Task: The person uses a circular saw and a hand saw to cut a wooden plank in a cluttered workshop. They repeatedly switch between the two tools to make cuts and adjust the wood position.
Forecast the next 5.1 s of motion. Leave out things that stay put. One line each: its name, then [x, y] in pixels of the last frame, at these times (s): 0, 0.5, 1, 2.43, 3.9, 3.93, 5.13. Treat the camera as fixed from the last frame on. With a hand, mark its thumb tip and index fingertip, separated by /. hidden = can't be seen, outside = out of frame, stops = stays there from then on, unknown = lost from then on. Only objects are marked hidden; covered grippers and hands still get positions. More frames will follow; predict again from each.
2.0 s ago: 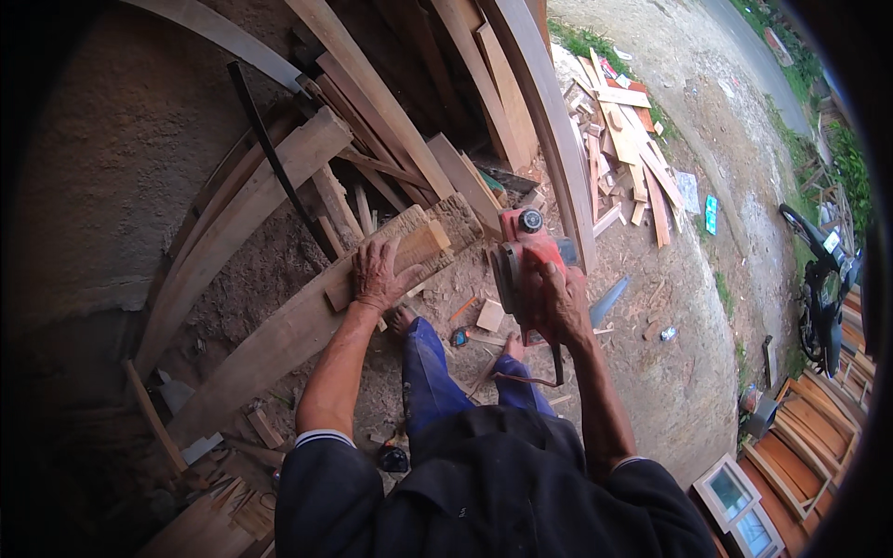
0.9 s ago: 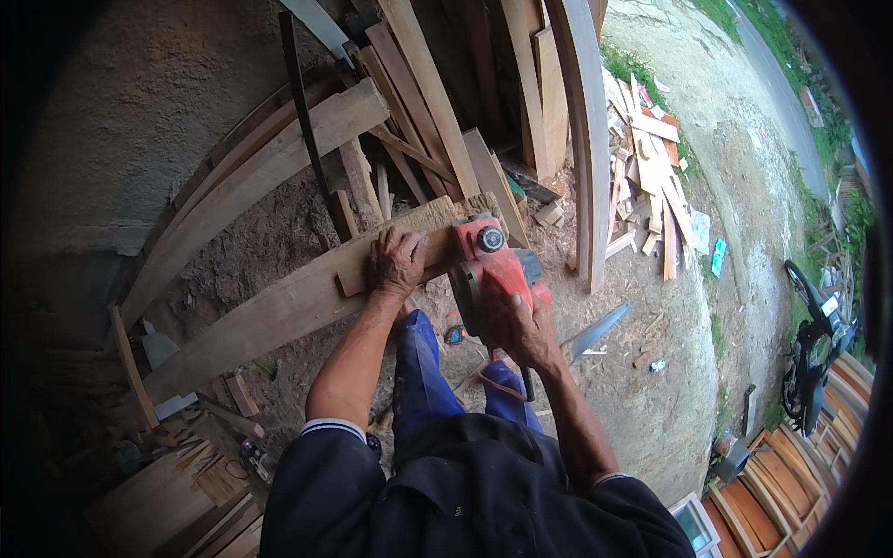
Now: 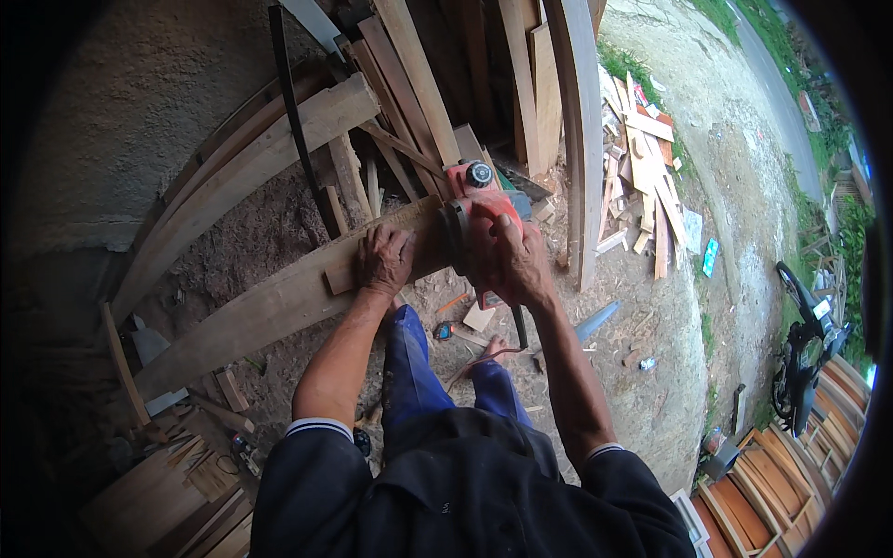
red electric planer: [484, 227] [548, 273] [517, 332] [577, 345] [550, 340] [550, 340] [545, 313]
short flat wooden piece: [388, 265] [389, 253] [379, 244] [376, 239] [366, 242] [365, 242] [350, 240]
left hand: [411, 237]/[407, 234] [399, 238]/[397, 229] [372, 239]/[368, 233] [369, 236]/[367, 227] [360, 237]/[358, 228] [360, 237]/[357, 228] [348, 237]/[343, 229]
right hand: [502, 221]/[492, 232] [565, 259]/[554, 257] [519, 320]/[521, 321] [585, 353]/[588, 353] [551, 342]/[554, 341] [552, 341]/[555, 339] [551, 313]/[555, 310]

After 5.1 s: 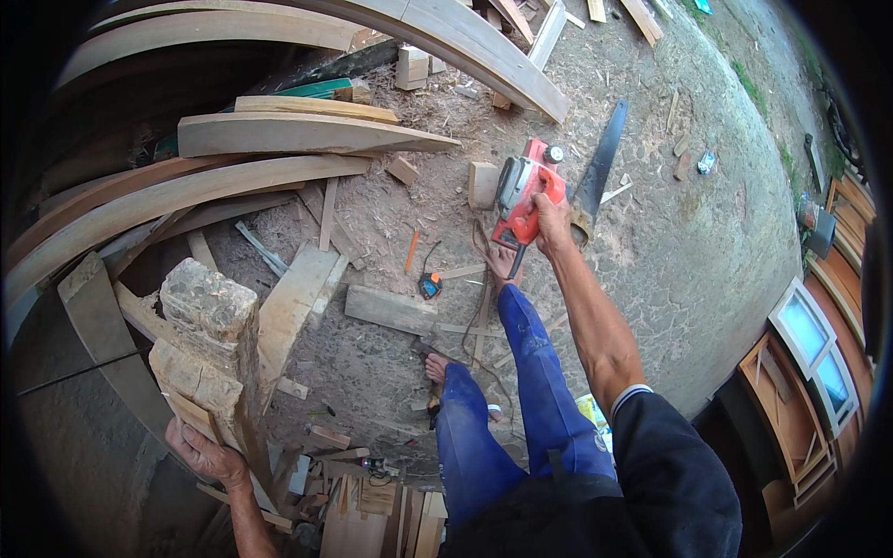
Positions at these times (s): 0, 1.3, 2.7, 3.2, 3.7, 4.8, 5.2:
red electric planer: [527, 193] [558, 152] [553, 172] stops
hand saw with wooden handle: [597, 170] [597, 170] [586, 346] [379, 452] [397, 466] [377, 453] [375, 461]
short flat wooden piece: [193, 418] [173, 447] [214, 400] [218, 383] [217, 384] [222, 370] [220, 372]
left hand: [185, 430]/[181, 415] [167, 440]/[153, 426] [237, 379]/[188, 359] [203, 339]/[187, 333] [226, 347]/[184, 335] [197, 313]/[182, 312] [198, 316]/[180, 313]
right hand: [532, 195]/[536, 182] [565, 154]/[568, 152] [587, 491]/[631, 445] outside outside outside outside

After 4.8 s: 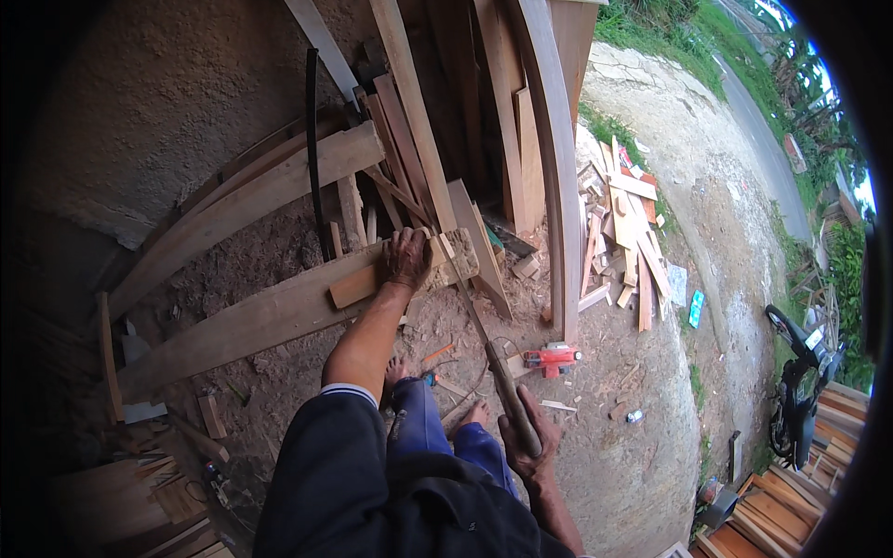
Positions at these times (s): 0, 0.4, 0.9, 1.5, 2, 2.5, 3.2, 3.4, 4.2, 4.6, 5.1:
hand saw with wooden handle: [490, 349] [490, 348] [471, 306] [449, 246] [437, 225] [431, 217] [455, 261] [477, 318] [452, 252] [449, 260] [460, 291]
left hand: [428, 246]/[424, 236] [427, 247]/[424, 236] [429, 245]/[425, 237] [431, 246]/[424, 236] [431, 249]/[425, 238] [436, 256]/[428, 244] [430, 259]/[426, 252] [425, 266]/[425, 258] [433, 271]/[427, 257] [433, 274]/[426, 256] [426, 277]/[421, 258]
right hand: [498, 418]/[522, 386] [500, 423]/[522, 389] [478, 365]/[499, 329] [458, 318]/[474, 284] [449, 291]/[466, 260] [451, 290]/[467, 260] [469, 337]/[486, 296] [497, 394]/[517, 346] [452, 314]/[472, 283] [450, 327]/[469, 292] [469, 371]/[484, 329]

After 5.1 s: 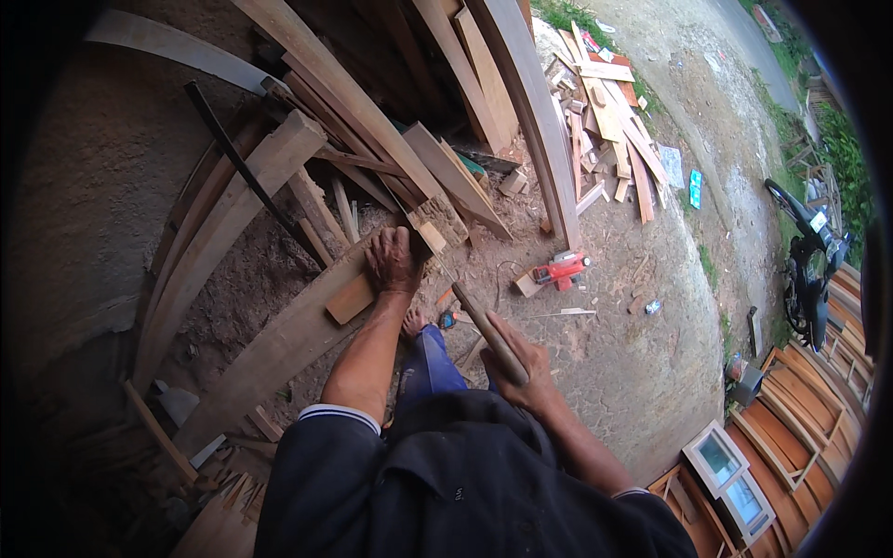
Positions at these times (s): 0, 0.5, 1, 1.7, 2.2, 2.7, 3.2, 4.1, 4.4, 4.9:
red electric planer: [564, 268] [564, 268] [564, 268] [564, 268] [564, 268] [564, 268] [562, 268] [475, 312] [467, 310] [447, 291]
hand saw with wooden handle: [458, 290] [458, 286] [494, 311] [562, 344] [577, 333] [570, 328] [473, 371] stops
short flat wooden piece: [375, 282] [371, 279] [371, 277] [375, 264] [361, 252] [354, 260] [377, 264] [383, 270] [386, 269] [389, 276]
left hand: [416, 251]/[404, 236] [415, 241]/[400, 237] [405, 228]/[393, 229] [392, 234]/[385, 228] [360, 246]/[350, 241] [355, 251]/[347, 250] [370, 254]/[364, 253] [380, 242]/[370, 230] [382, 242]/[369, 224] [387, 245]/[373, 226]
right hand: [487, 361]/[492, 319] [489, 365]/[497, 319] [515, 382]/[526, 343] [574, 416]/[565, 389] [529, 338]/[535, 331] [545, 319]/[549, 319] [560, 273]/[563, 270] [504, 326]/[499, 318] [508, 311]/[502, 320] [493, 297]/[488, 302]

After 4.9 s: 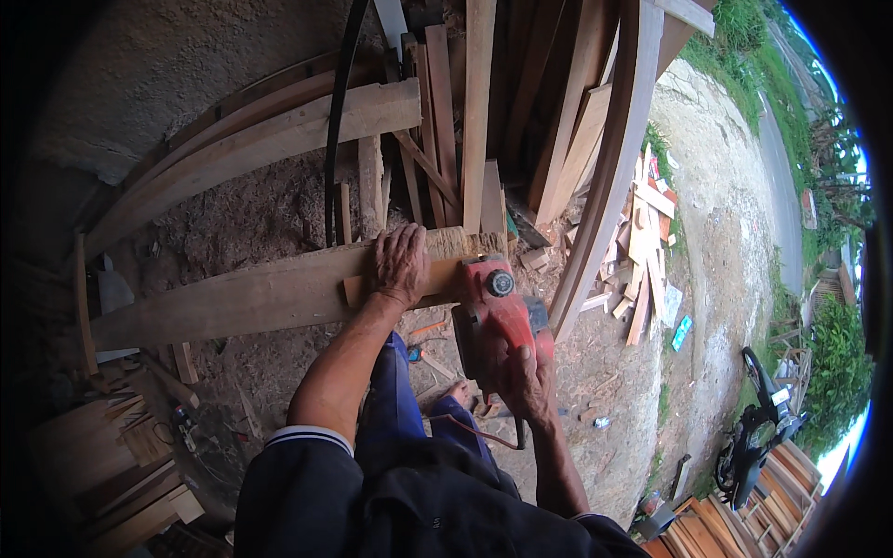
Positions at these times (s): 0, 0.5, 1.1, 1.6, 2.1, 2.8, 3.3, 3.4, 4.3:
red electric planer: [497, 324] [498, 316] [495, 279] [496, 277] [496, 271] [545, 301] [504, 318] [503, 315] [501, 282]
right hand: [520, 349]/[503, 353] [517, 336]/[505, 340] [515, 294]/[499, 303] [520, 289]/[501, 299] [520, 284]/[501, 294] [570, 309]/[545, 322] [525, 338]/[502, 349] [525, 333]/[503, 342] [522, 285]/[501, 297]

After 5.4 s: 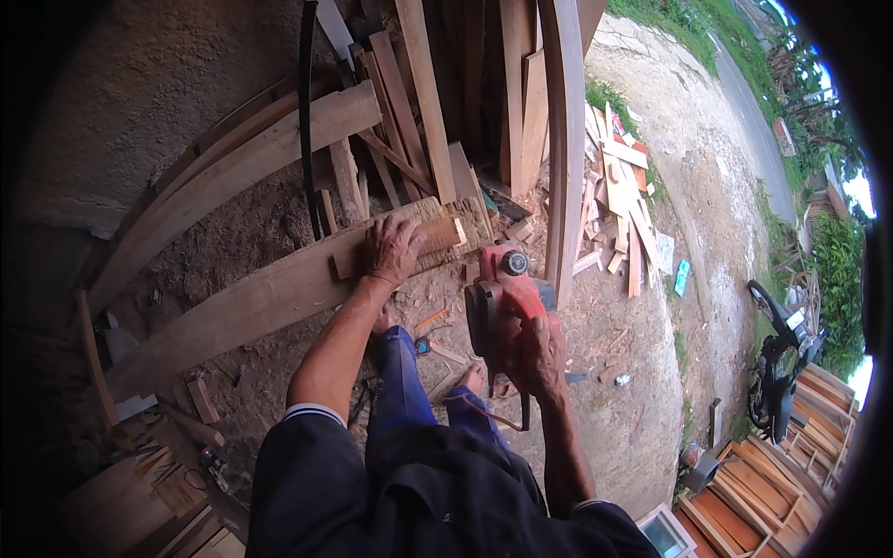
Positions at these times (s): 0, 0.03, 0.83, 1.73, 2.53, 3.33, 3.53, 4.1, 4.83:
red electric planer: [509, 304] [505, 294] [474, 230] [477, 249] [472, 211] [479, 260] [476, 242] [478, 250] [538, 288]
left hand: [422, 232]/[417, 223] [421, 231]/[417, 222] [418, 229]/[409, 228] [419, 230]/[411, 226] [416, 230]/[411, 227] [418, 226]/[409, 226] [418, 229]/[411, 224] [417, 227]/[411, 225] [431, 249]/[412, 217]
right hand: [536, 316]/[517, 331] [532, 310]/[515, 324] [493, 226]/[480, 238] [496, 245]/[485, 262] [492, 198]/[477, 215] [501, 264]/[487, 283] [495, 240]/[484, 259] [503, 244]/[487, 263] [556, 287]/[536, 295]

